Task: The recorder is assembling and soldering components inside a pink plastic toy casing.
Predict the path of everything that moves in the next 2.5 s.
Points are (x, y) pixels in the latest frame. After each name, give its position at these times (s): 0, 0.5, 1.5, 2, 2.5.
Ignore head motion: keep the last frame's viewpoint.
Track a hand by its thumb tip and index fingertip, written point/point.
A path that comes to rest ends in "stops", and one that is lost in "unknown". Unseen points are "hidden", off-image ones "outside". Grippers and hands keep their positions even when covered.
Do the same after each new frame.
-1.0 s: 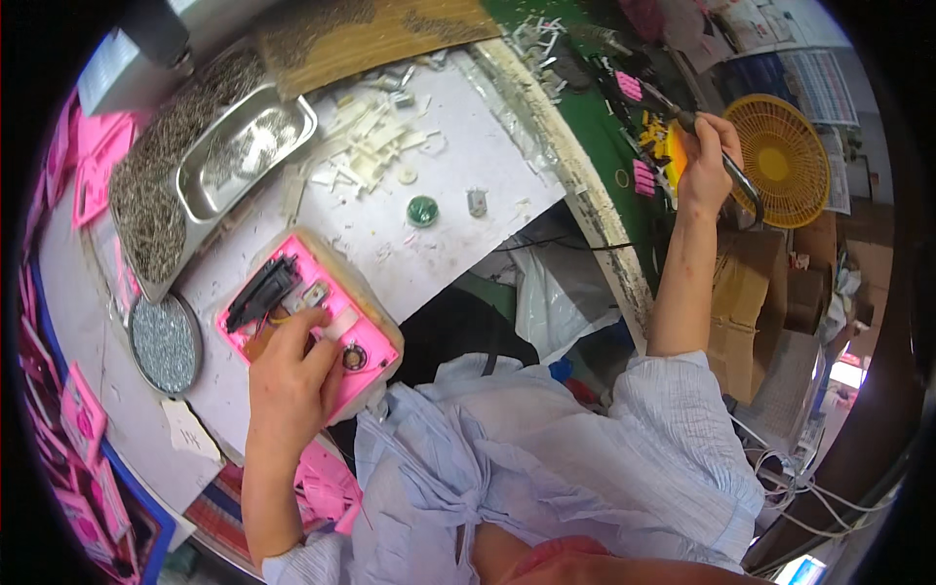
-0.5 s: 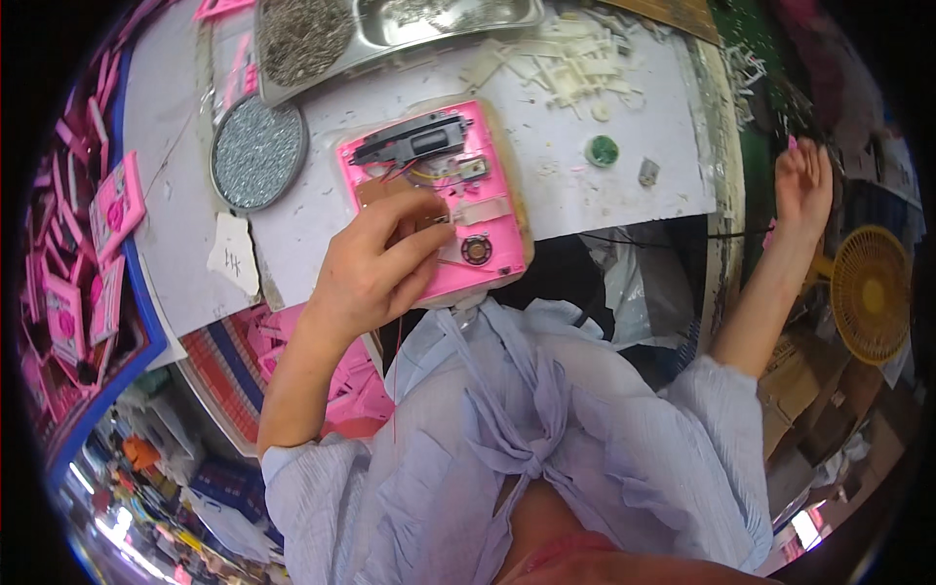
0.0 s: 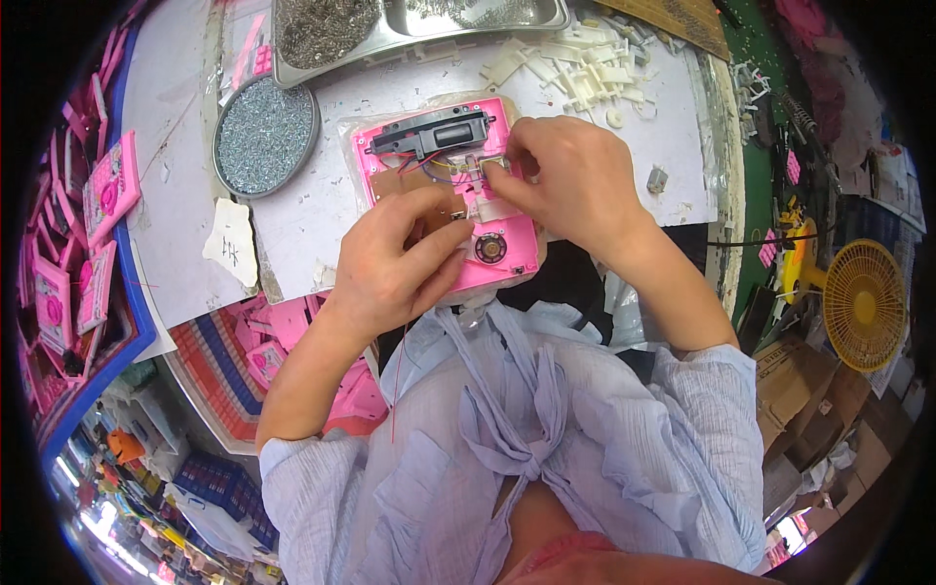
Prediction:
pink plastic cover panel: outside outside outside outside (156, 53)
left hand: (453, 252)/(462, 225) (470, 180)/(473, 163) (490, 170)/(486, 154) (496, 160)/(506, 129) (479, 145)/(472, 125)
right hand: (500, 163)/(523, 160) (511, 165)/(526, 162) (478, 87)/(508, 86) outside unknown

